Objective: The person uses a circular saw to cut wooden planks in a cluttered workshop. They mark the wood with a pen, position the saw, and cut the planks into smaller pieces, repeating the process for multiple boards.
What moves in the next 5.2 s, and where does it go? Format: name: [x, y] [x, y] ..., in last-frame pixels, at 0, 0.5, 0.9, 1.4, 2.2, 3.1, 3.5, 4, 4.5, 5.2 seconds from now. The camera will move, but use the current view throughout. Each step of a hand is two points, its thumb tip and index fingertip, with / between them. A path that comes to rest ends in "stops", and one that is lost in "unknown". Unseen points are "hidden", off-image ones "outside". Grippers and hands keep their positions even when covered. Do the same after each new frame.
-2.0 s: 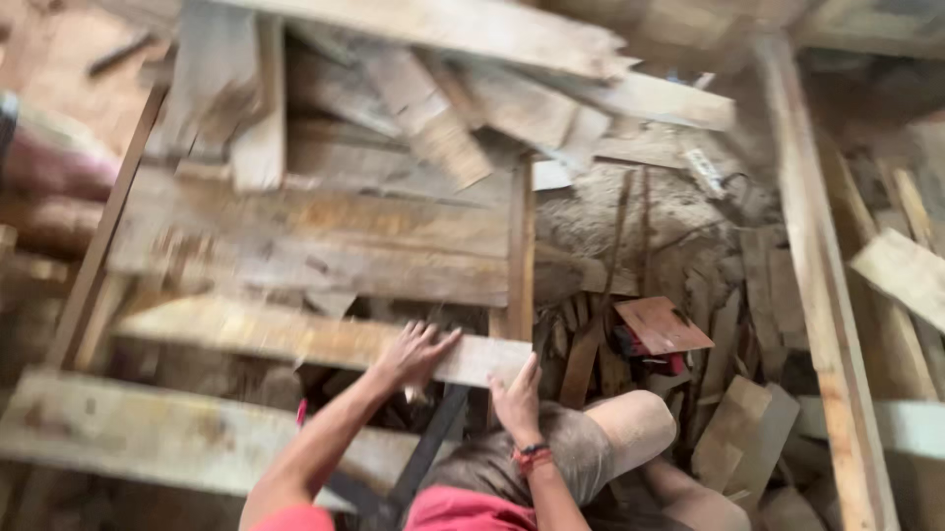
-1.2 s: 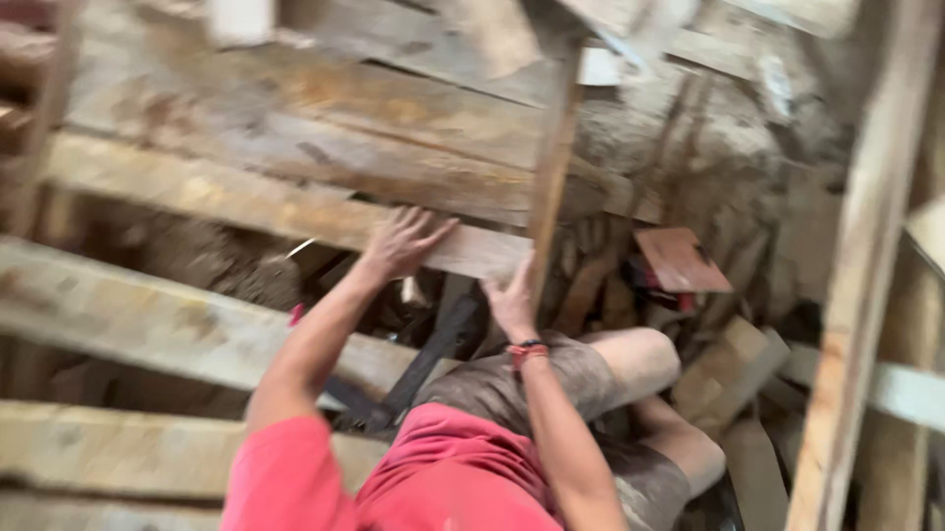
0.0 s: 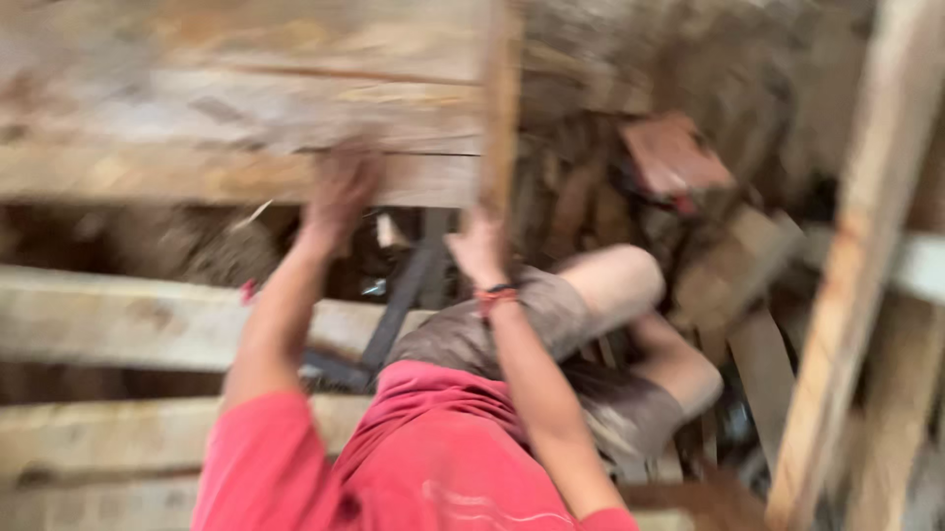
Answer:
narrow yellow-stained wooden plank: [222, 174] [198, 177] [297, 164] stops
wide pale plank with dark knot: [148, 322] [148, 322] [148, 322] [148, 322] [148, 322] [260, 342] [290, 295] [218, 274] [272, 276] [254, 205]
pen with pink cap: [248, 296] [248, 296] [248, 296] [243, 310] [486, 222] [513, 295] [511, 223] [490, 206] [495, 257] [533, 236]
black metal try square: [393, 317] [393, 317] [393, 317] [387, 344] [389, 346] [383, 328] [321, 395] [314, 398] [307, 403] [317, 397]
left hand: [362, 181]/[384, 140] [364, 182]/[378, 140] [260, 321]/[235, 336] [261, 314]/[233, 323] [354, 389]/[368, 356] [357, 380]/[363, 355] [398, 408]/[371, 405] [383, 405]/[348, 409] [382, 410]/[349, 414] [213, 230]/[236, 203]
right hand: [441, 231]/[469, 193] [446, 237]/[477, 196] [414, 293]/[397, 273] [431, 307]/[421, 295] [478, 213]/[478, 213] [495, 324]/[508, 314] [505, 250]/[508, 238] [482, 219]/[485, 205] [487, 262]/[498, 259] [516, 210]/[528, 220]

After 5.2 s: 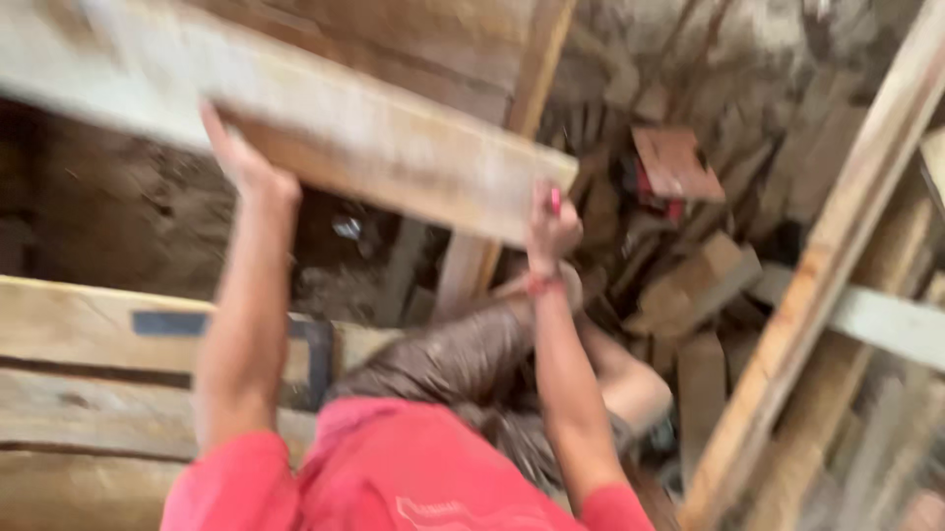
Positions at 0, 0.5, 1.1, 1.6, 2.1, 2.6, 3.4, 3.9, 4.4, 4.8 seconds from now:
wide pale plank with dark knot: [244, 89] [325, 27] [322, 20] [378, 19] [378, 19] [378, 19] [460, 77] [448, 81] [458, 69] [454, 70]
pen with pink cap: [555, 204] [553, 126] [584, 131] [595, 208] [574, 96] outside hidden hidden [532, 4] [532, 4]
black metal try square: [273, 327] [273, 327] [248, 300] [547, 106] [566, 102] [560, 94] [523, 109] [553, 99] [559, 100] [561, 106]
red circular saw with board base: [672, 173] [672, 173] [672, 173] [672, 173] [672, 173] [672, 173] [672, 173] [658, 169] [697, 177] [645, 195]
left hand: [191, 97]/[221, 81] [328, 380]/[277, 368] [285, 380]/[268, 371] [472, 183]/[505, 161] [475, 194]/[507, 165] [466, 204]/[494, 177] [436, 187]/[478, 158] [463, 194]/[506, 161] [474, 196]/[517, 147] [484, 198]/[521, 144]
right hand: [542, 173]/[544, 191] [531, 108]/[533, 120] [558, 125]/[570, 104] [578, 214]/[586, 201] [551, 128]/[563, 97] outside [681, 224]/[664, 226] [677, 193]/[674, 185] [700, 240]/[719, 209] [663, 241]/[650, 227]

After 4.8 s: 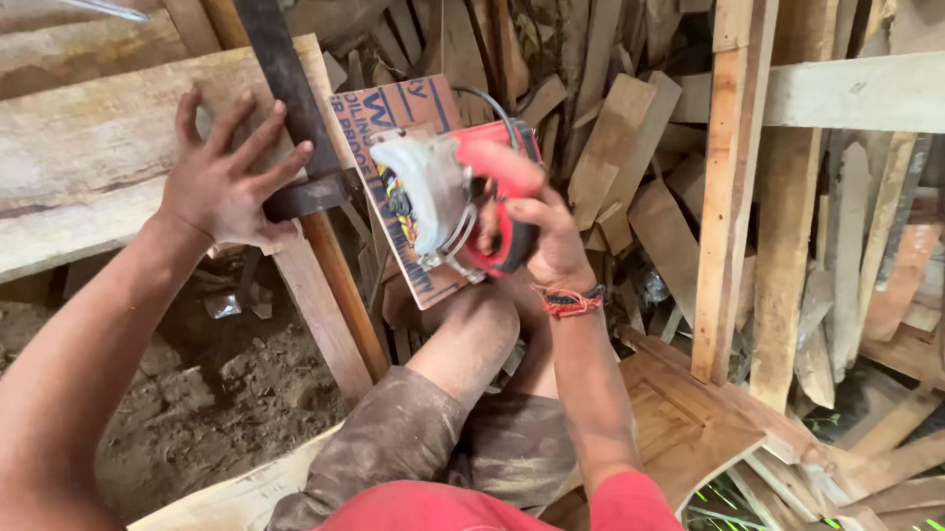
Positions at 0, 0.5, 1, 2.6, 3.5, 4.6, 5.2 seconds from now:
wide pale plank with dark knot: [74, 177] [69, 181] [56, 184] outside outside [23, 172] [31, 181]
black metal try square: [292, 96] [292, 102] [288, 99] [279, 99] [258, 102] [215, 109] [231, 89]
red circular saw with board base: [446, 189] [440, 203] [432, 174] [413, 99] [400, 55] [408, 56] [490, 74]
left hand: [306, 237]/[302, 149] [298, 230]/[301, 150] [291, 244]/[303, 158] [271, 253]/[297, 170] [284, 240]/[277, 172] [264, 252]/[256, 163] [283, 241]/[275, 158]
right hand: [513, 209]/[494, 190] [431, 261]/[445, 242] [422, 233]/[433, 227] [390, 144]/[408, 139] [431, 25]/[427, 24] [469, 48]/[447, 36] [535, 81]/[524, 72]

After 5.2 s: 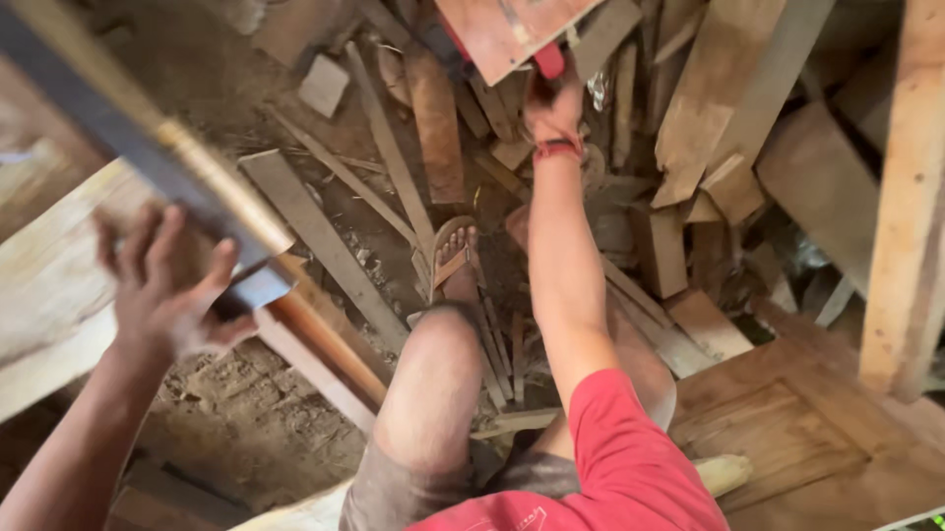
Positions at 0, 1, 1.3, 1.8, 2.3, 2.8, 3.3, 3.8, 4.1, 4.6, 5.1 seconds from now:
wide pale plank with dark knot: [44, 302] outside outside outside outside outside [26, 434] outside [149, 452] [118, 359] [94, 394]
pen with pink cap: outside outside outside outside [259, 334] [237, 190] outside outside [601, 394] [470, 254] [362, 294]
black metal try square: [165, 177] outside outside outside stops
red circular saw with board base: [509, 27] [483, 8] stops
left hand: [268, 315]/[237, 234] [62, 330]/[49, 316] outside outside/[18, 110] [275, 329]/[293, 320] [230, 431]/[258, 432] outside outside [123, 513]/[93, 466] [88, 382]/[68, 368] [62, 380]/[5, 388]
right hand: [577, 17]/[560, 6] [422, 279]/[427, 269] [416, 281]/[422, 269] [399, 266]/[408, 247] [278, 346]/[276, 331] [209, 211]/[241, 178] [337, 518]/[352, 473] [407, 491]/[415, 475] [621, 317]/[626, 255] [452, 248]/[460, 224] [380, 286]/[389, 275]

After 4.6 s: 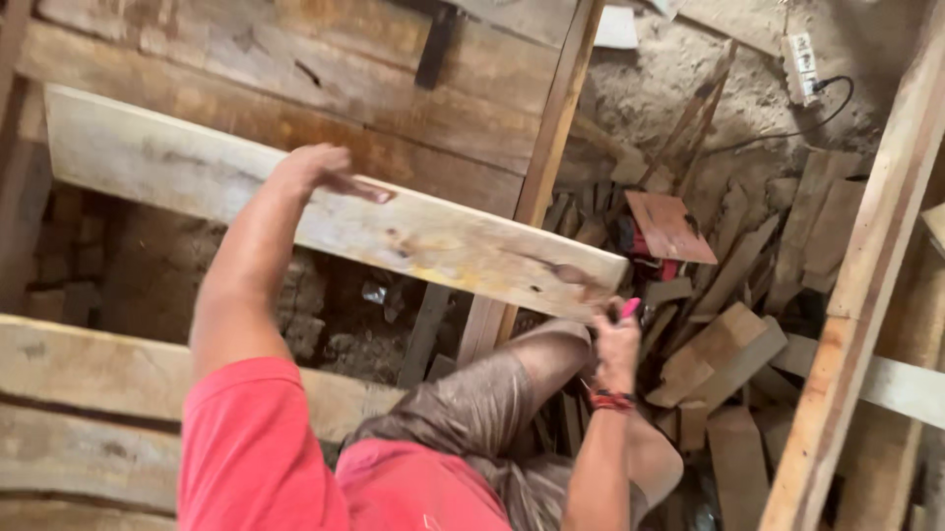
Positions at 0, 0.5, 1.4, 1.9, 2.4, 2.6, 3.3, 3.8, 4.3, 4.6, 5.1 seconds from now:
wide pale plank with dark knot: [340, 209] [281, 212] [289, 214] [309, 207] [314, 221] [296, 231] [308, 253] [307, 257] [340, 234] [347, 225] [351, 227]
pen with pink cap: [626, 311] [542, 292] [532, 289] [535, 275] [558, 260] [552, 254] [542, 257] [542, 259] [537, 306] stops
left hand: [381, 204]/[340, 188] [339, 190]/[297, 164] [251, 187]/[266, 185] [300, 237]/[283, 268] [389, 275]/[422, 215] [355, 292]/[393, 225] [372, 291]/[385, 237] [358, 302]/[383, 238] [388, 284]/[406, 214] [388, 279]/[415, 210] [390, 275]/[418, 208]
right hand: [599, 309]/[607, 303] [542, 299]/[541, 300] [521, 294]/[533, 297] [515, 290]/[537, 282] [555, 249]/[539, 244] [533, 244]/[530, 238] [523, 248]/[525, 243] [522, 250]/[525, 243] [509, 301]/[511, 298] stops

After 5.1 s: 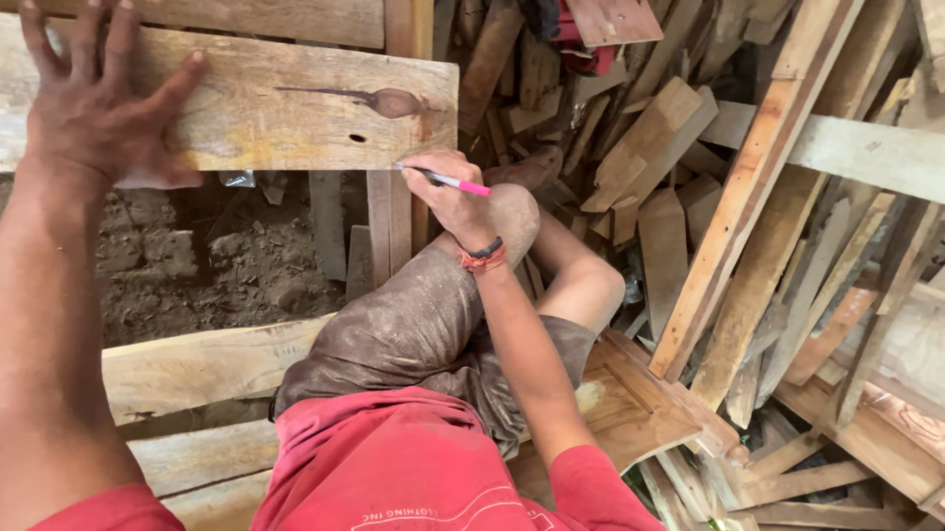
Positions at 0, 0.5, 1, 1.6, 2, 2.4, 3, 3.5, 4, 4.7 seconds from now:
wide pale plank with dark knot: [118, 100] [111, 98] [8, 96] outside outside outside outside [260, 33] outside outside
pen with pink cap: [442, 178] [490, 169] [476, 140] [509, 104] [507, 114] [527, 108] outside [237, 41] outside [321, 23]
red circular saw with board base: [602, 27] [602, 27] [602, 27] [602, 27] [602, 27] [602, 27] [602, 27] [577, 39] [665, 32] [550, 141]
left hand: [211, 189]/[199, 57] [210, 190]/[200, 60] [190, 190]/[220, 60] outside outside outside [306, 21]/[320, 31] [293, 113]/[259, 33] [343, 75]/outside [309, 47]/outside
right hand: [407, 174]/[407, 168] [460, 140]/[459, 129] [435, 128]/[449, 106] [485, 81]/[495, 66] [488, 87]/[499, 76] [520, 80]/[534, 63] [447, 112]/[447, 92] [600, 64]/[588, 51] [739, 35]/[715, 24] [564, 151]/[557, 142]

